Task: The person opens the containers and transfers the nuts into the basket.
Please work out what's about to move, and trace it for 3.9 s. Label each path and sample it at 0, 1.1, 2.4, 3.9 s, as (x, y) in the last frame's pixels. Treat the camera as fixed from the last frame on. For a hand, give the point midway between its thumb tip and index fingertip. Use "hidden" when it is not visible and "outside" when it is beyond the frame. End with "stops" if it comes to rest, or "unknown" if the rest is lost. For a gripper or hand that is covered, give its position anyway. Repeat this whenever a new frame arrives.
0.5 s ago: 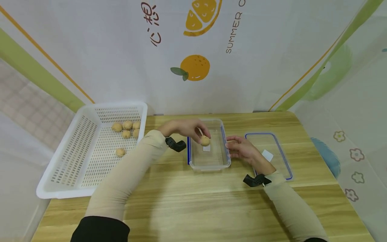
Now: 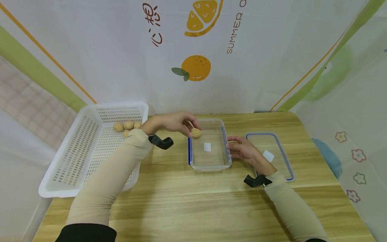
tan walnut: (196, 133) (145, 126) (112, 134) (116, 135)
left hand: (192, 134) (142, 127) (108, 135) (112, 135)

